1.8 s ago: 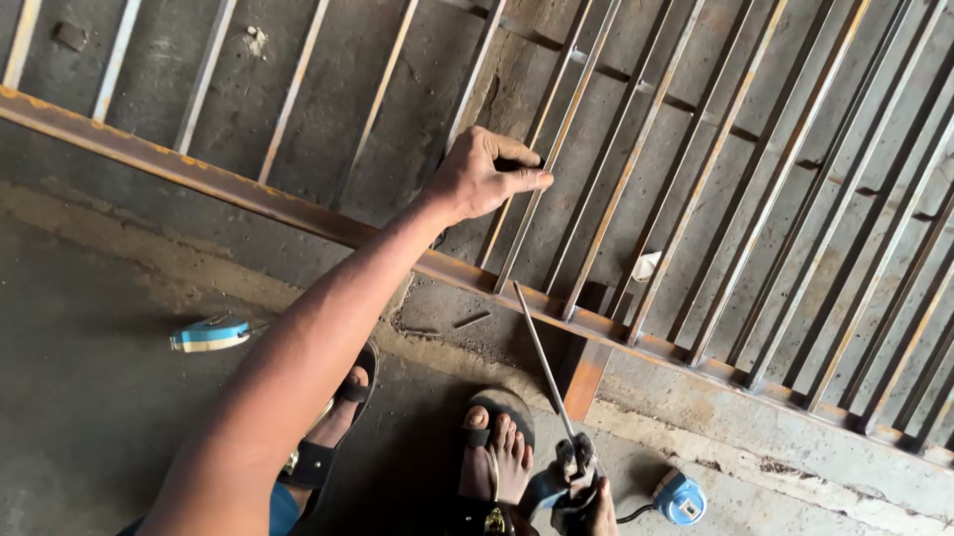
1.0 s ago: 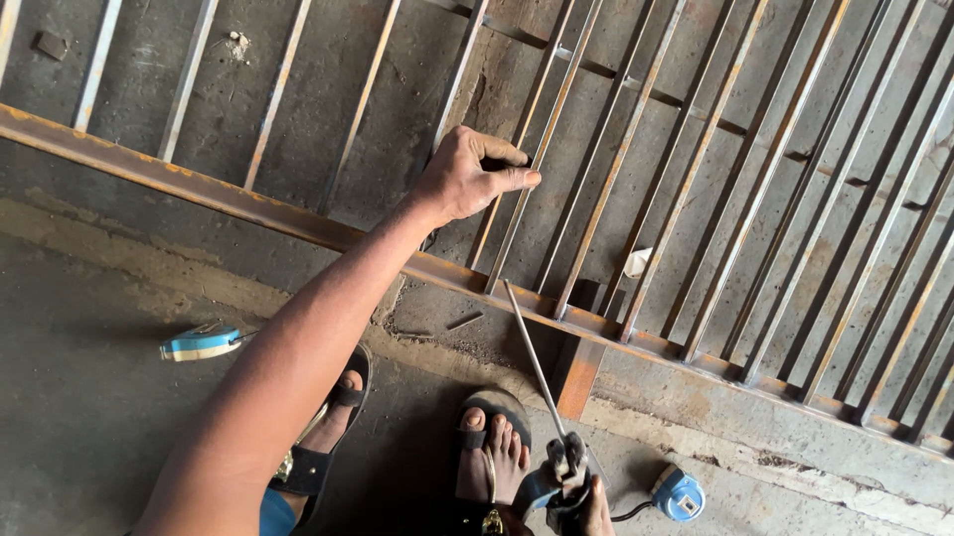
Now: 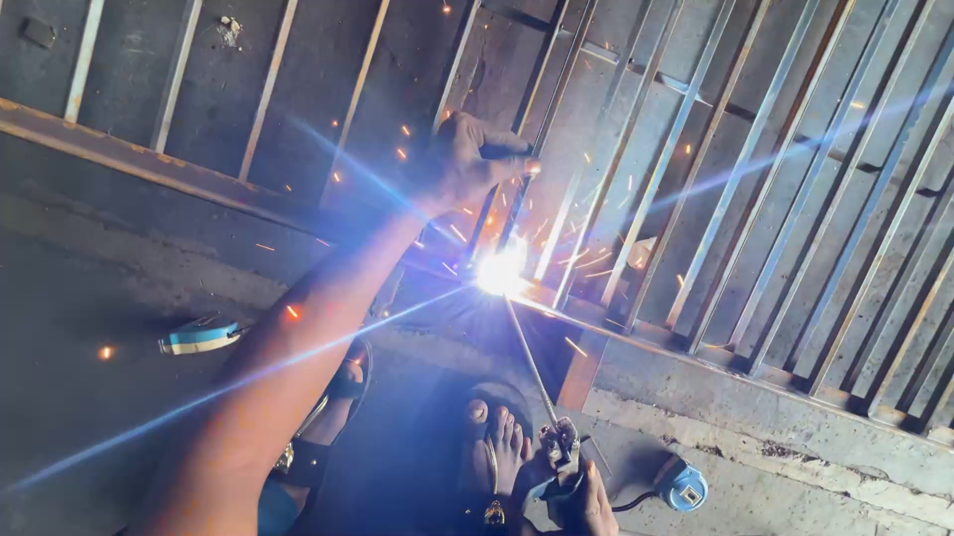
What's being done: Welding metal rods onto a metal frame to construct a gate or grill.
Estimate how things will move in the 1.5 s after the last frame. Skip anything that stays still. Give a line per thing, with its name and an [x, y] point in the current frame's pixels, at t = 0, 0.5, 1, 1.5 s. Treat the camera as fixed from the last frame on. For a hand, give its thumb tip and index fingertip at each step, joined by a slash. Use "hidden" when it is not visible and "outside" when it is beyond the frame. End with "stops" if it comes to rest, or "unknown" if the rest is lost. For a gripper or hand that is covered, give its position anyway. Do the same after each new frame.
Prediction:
welding electrode holder with electrode: [561, 449] [565, 451] [576, 448] [579, 424]

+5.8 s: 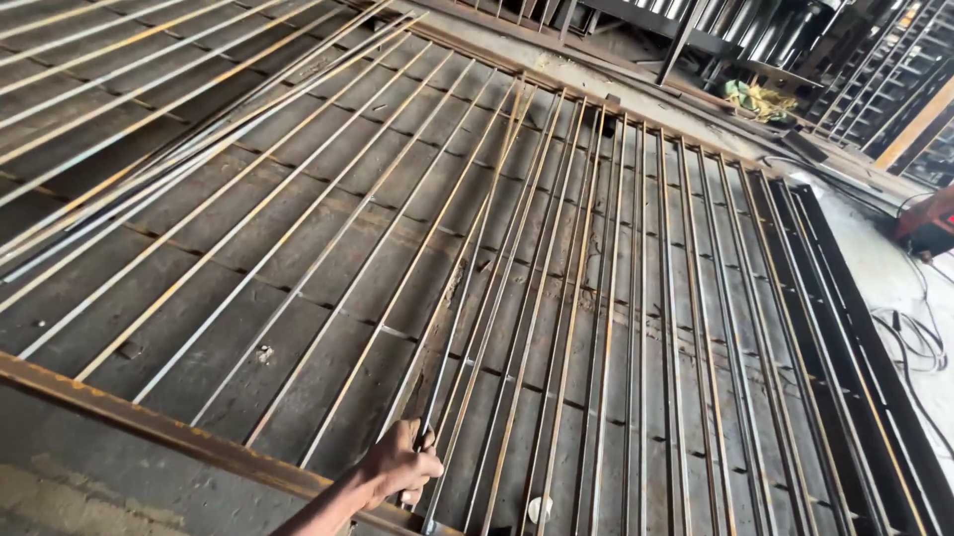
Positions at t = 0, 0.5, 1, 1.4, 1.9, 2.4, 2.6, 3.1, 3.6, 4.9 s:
long grey square metal rod: [471, 268] [473, 274] [467, 357] [473, 364] [466, 381] [456, 382] [454, 384] [452, 394] [470, 349] [496, 285]
left hand: [437, 468]/[426, 443] [419, 440]/[403, 441] [414, 430]/[414, 437] [468, 405]/[454, 396] [456, 420]/[452, 413] [455, 421]/[448, 413] [454, 419]/[446, 414] [453, 426]/[445, 412] [456, 423]/[447, 409] [452, 435]/[440, 423]

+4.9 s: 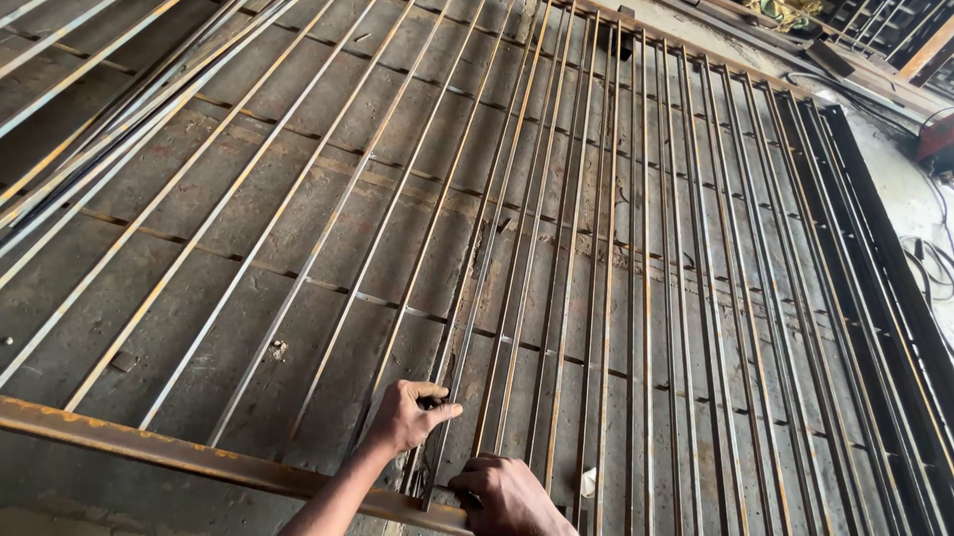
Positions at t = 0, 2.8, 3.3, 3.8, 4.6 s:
long grey square metal rod: [495, 238] [471, 295] [443, 361] [439, 359] [437, 371]
small flat metal spacer: [446, 487] hidden outside hidden hidden
left hand: [458, 411]/[442, 394] [443, 403]/[429, 387] [440, 404]/[428, 390] stops

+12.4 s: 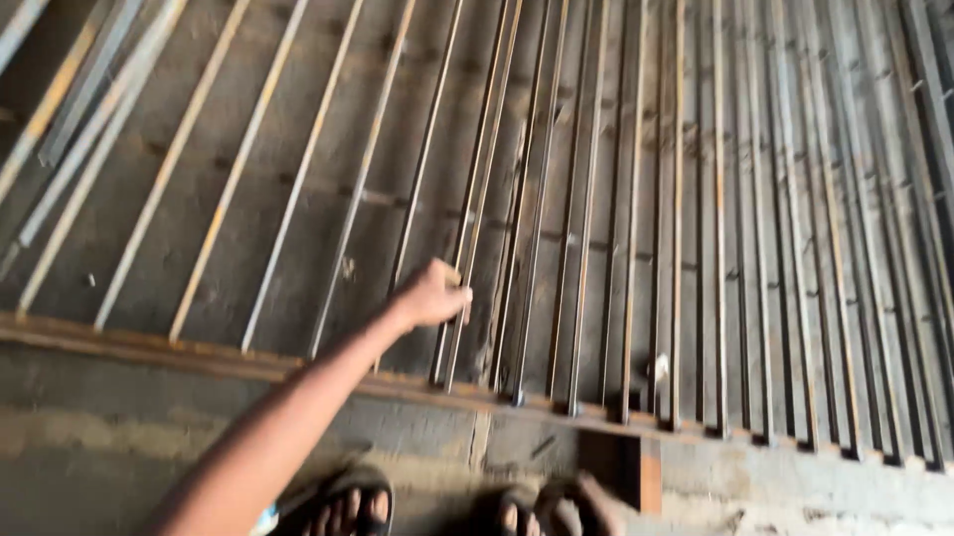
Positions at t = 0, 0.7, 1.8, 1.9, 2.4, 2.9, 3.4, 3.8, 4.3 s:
long rusty square metal rod: [483, 197] [473, 282] [480, 196] [486, 171] [490, 145] [489, 173] [474, 256] [475, 268] [475, 258]
left hand: [466, 294]/[459, 293] [467, 319]/[459, 307] [462, 310]/[451, 294] [464, 315]/[453, 298] [467, 321]/[452, 324] [467, 324]/[454, 312] [468, 330]/[456, 323] stops
right hand: [562, 495]/[562, 465] [487, 364]/[478, 355] [479, 360]/[470, 353] [477, 363]/[471, 357] [477, 370]/[473, 365] [479, 369]/[476, 364] [479, 378]/[473, 370] stops

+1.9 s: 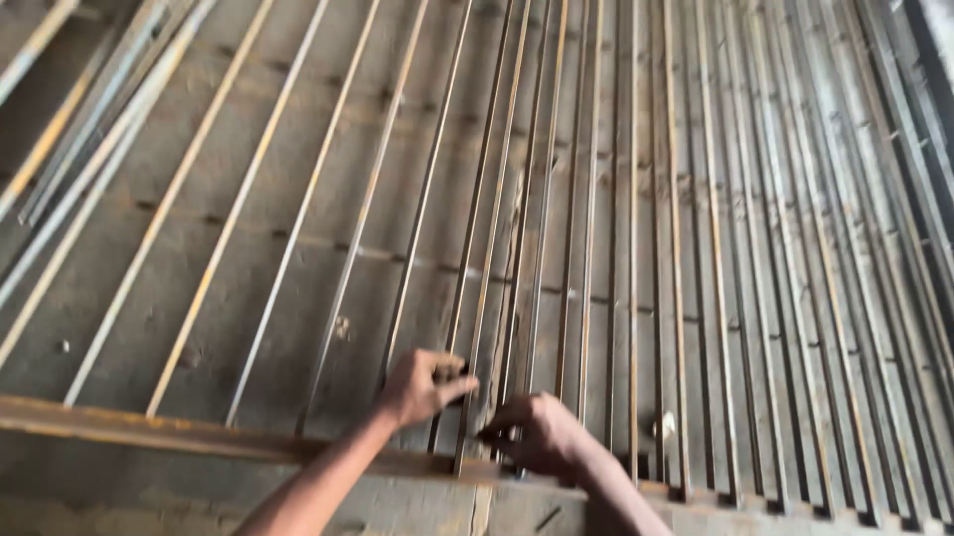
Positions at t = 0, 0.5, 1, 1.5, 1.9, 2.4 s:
long rusty square metal rod: [492, 235] [495, 211] [495, 238] [480, 320] [482, 333] [481, 322]
small flat metal spacer: [481, 438] [479, 446] [482, 445] [480, 454] stops
left hand: [472, 385]/[458, 364] [474, 391]/[458, 393] [475, 394]/[460, 379] [476, 401]/[462, 390] stops
right hand: [488, 442]/[481, 435] [488, 450]/[483, 443] [490, 448]/[486, 442] [491, 458]/[484, 449] stops

